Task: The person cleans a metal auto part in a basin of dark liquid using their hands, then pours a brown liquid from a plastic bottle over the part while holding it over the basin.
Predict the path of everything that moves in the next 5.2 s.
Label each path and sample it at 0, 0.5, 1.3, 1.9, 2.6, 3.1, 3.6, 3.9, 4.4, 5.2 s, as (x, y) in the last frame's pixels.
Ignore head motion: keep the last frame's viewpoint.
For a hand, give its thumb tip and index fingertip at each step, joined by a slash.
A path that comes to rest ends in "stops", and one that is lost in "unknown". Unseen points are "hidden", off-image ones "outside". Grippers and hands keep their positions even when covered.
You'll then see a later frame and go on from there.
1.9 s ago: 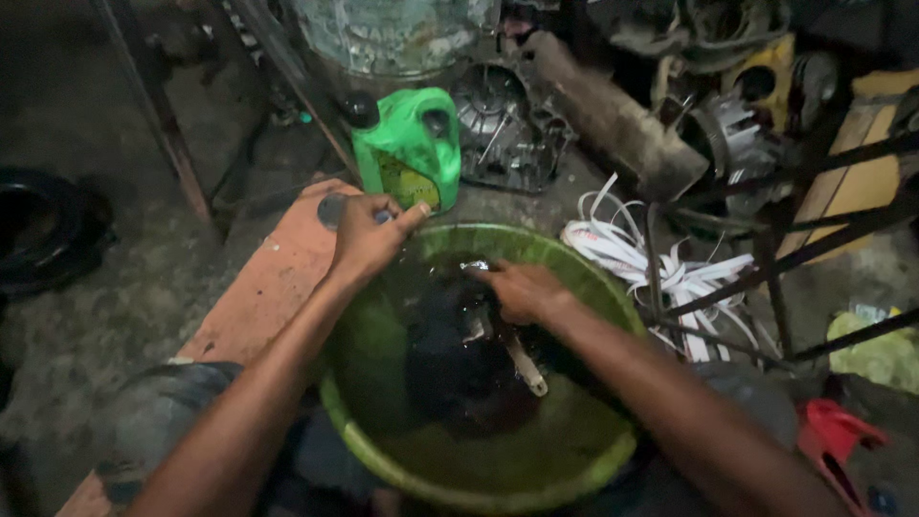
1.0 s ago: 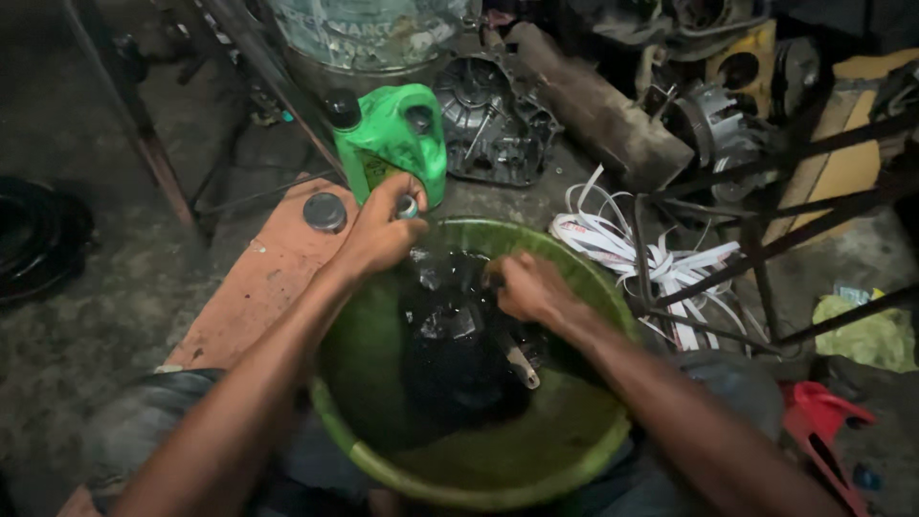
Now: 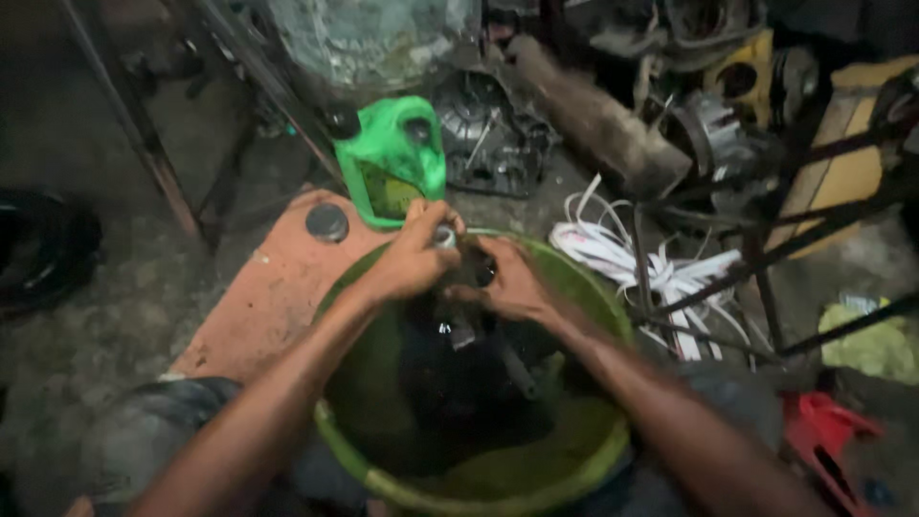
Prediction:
small clear plastic bottle: (455, 287) (371, 233) (343, 230) (448, 228) (457, 221) (483, 236) (515, 231) (507, 237) (457, 286) (364, 251)
small teal bottle cap: (290, 129) (290, 129) (290, 129) (290, 129) (290, 129) (307, 143) (418, 180) (448, 167) (413, 235) hidden
left hand: (452, 258)/(459, 230) (387, 175)/(375, 187) (314, 150)/(329, 157) (284, 196)/(276, 189) (287, 188)/(275, 170) (298, 150)/(301, 147) (417, 182)/(426, 172) (447, 179)/(450, 166) (455, 240)/(442, 226) (381, 160)/(358, 139)
right hand: (443, 296)/(456, 238) (463, 230)/(463, 200) (312, 215)/(327, 169) (434, 244)/(415, 199) (449, 233)/(426, 191) (465, 243)/(460, 194) (490, 243)/(501, 186) (492, 250)/(502, 190) (454, 282)/(454, 230) (338, 141)/(365, 122)

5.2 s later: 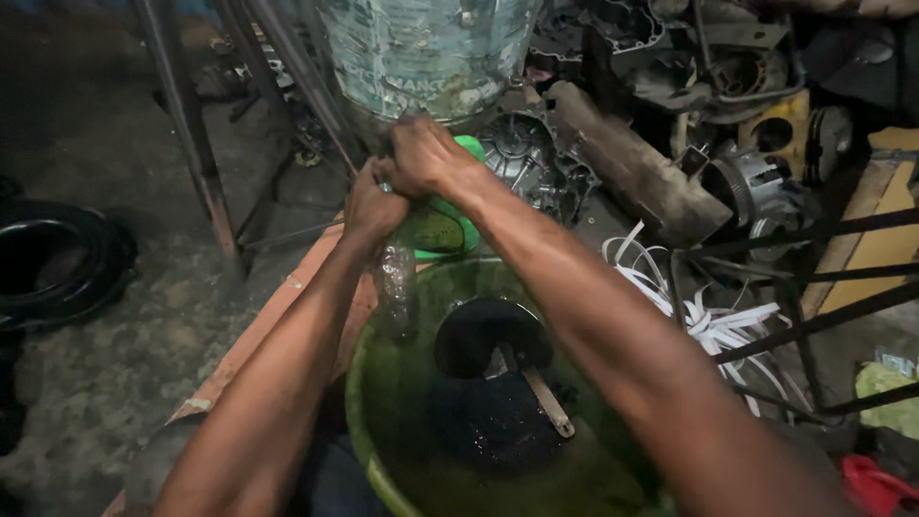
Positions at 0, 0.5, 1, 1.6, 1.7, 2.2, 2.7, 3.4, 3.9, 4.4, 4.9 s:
small clear plastic bottle: (395, 273) (393, 274) (392, 274) (393, 274) (393, 276) (398, 276) (395, 283) (387, 281) (391, 290) stops
left hand: (418, 187)/(396, 166) (424, 192)/(400, 157) (427, 190)/(400, 164) (421, 186)/(394, 155) (422, 184)/(395, 159) (419, 195)/(400, 162) (429, 196)/(398, 160) (435, 185)/(412, 164) (436, 192)/(411, 169) (436, 189)/(407, 166) (433, 188)/(417, 177)
right hand: (379, 167)/(405, 150) (393, 172)/(394, 162) (393, 160)/(398, 144) (404, 174)/(389, 158) (394, 168)/(387, 148) (404, 173)/(392, 150) (409, 177)/(400, 162) (405, 172)/(414, 148) (421, 183)/(405, 154) (427, 185)/(396, 180) (392, 179)/(401, 141)

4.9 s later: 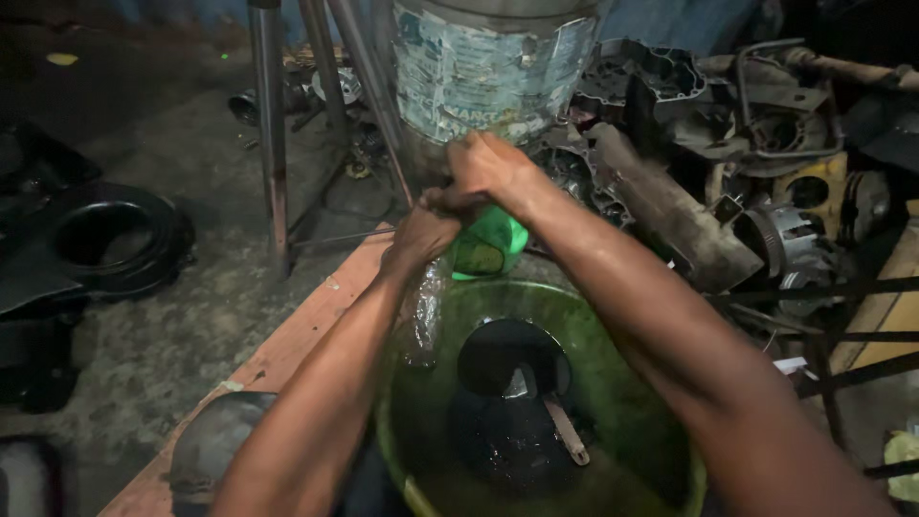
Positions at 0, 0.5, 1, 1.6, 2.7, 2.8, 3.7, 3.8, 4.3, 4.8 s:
green plastic oil jug: (487, 240) (487, 240) (487, 240) (486, 225) (650, 232) (648, 231) (682, 236) (678, 234) (683, 233) (679, 222)
small clear plastic bottle: (425, 302) (425, 299) (433, 296) (435, 310) (509, 396) (511, 365) (526, 316) (524, 318) stops
left hand: (471, 211)/(455, 200) (451, 208)/(446, 191) (474, 213)/(454, 191) (465, 243)/(420, 218) (550, 363)/(537, 369) (549, 321)/(537, 329) (583, 269)/(564, 251) (586, 266)/(566, 251) (586, 271)/(565, 263) (586, 275)/(563, 271)
right hand: (437, 199)/(447, 165) (427, 178)/(422, 162) (459, 126)/(468, 126) (502, 216)/(511, 201) (637, 207)/(648, 192) (635, 216)/(651, 203) (629, 281)/(646, 228) (630, 281)/(649, 229) (634, 280)/(651, 232) (669, 255)/(651, 234)

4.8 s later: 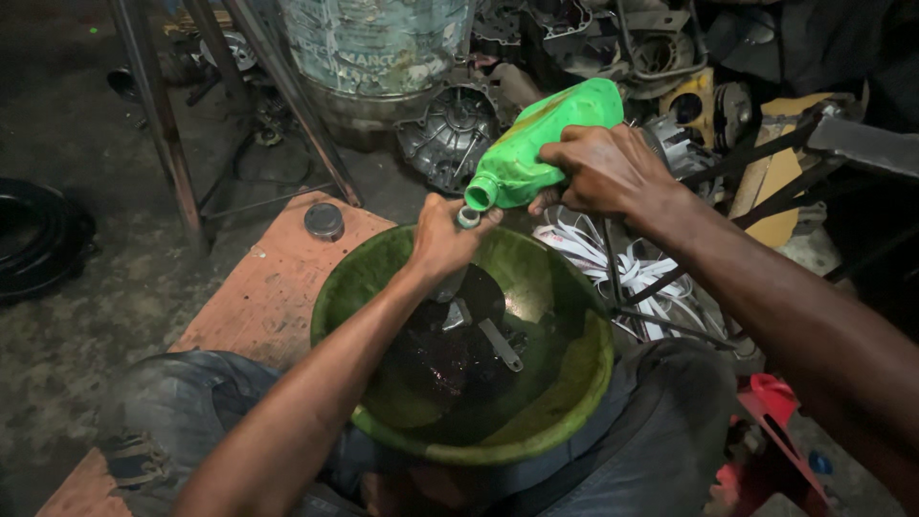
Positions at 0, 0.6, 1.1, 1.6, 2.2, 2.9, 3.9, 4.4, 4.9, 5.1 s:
green plastic oil jug: (547, 141) (552, 134) (554, 130) (552, 128) (551, 123) (549, 120) (552, 111) stops
right hand: (567, 186)/(550, 170) (582, 193)/(549, 161) (585, 189)/(549, 160) (575, 190)/(554, 166) (575, 184)/(552, 162) (566, 176)/(546, 160) (569, 169)/(551, 148) (572, 163)/(545, 142) (555, 176)/(554, 148) (569, 163)/(550, 145)

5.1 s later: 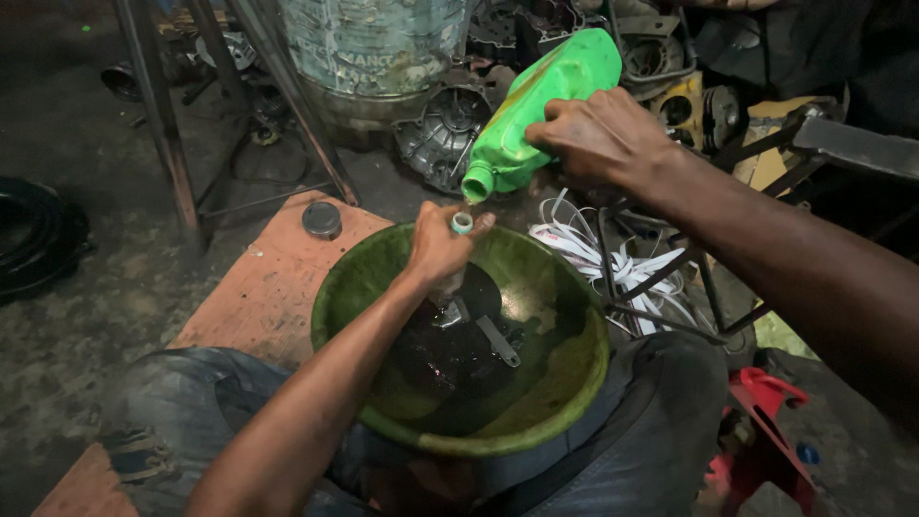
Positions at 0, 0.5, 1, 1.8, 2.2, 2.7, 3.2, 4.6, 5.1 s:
right hand: (561, 163)/(543, 145) (553, 163)/(541, 141) (564, 143)/(544, 132) (569, 147)/(543, 131) (566, 145)/(546, 134) (570, 140)/(545, 135) (566, 141)/(543, 135) (568, 134)/(534, 135) (562, 140)/(539, 138)

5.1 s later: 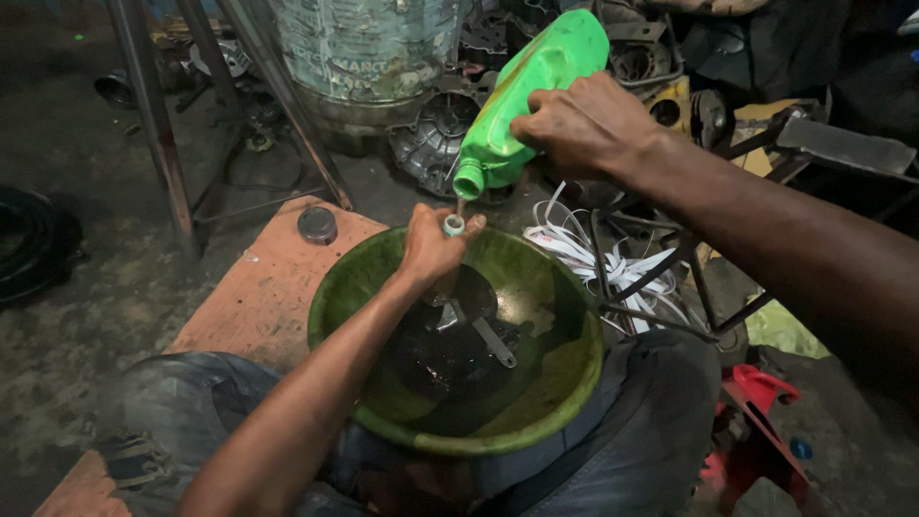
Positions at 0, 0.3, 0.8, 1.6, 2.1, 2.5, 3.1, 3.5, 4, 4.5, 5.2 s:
green plastic oil jug: (531, 98) (530, 98) (527, 98) (528, 97) (526, 103) (527, 105) (526, 111) (525, 111) (528, 110) (525, 114) (549, 143)
small clear plastic bottle: (441, 274) (440, 273) (440, 273) (441, 272) (440, 271) (441, 271) (444, 272) (445, 272) (445, 273) (445, 272) (418, 256)
left hand: (483, 221)/(459, 223) (483, 220)/(458, 217) (482, 218)/(458, 217) (482, 217)/(460, 221) (482, 216)/(460, 211) (482, 214)/(465, 214) (487, 218)/(464, 220) (490, 217)/(471, 221) (489, 216)/(468, 218) (490, 218)/(466, 220) (454, 198)/(440, 212)
right hand: (550, 140)/(528, 139) (548, 144)/(525, 139) (546, 139)/(524, 139) (544, 140)/(523, 139) (536, 152)/(521, 143) (541, 143)/(517, 141) (536, 158)/(518, 149) (538, 156)/(518, 151) (537, 165)/(522, 153) (541, 164)/(524, 153) (567, 113)/(580, 114)

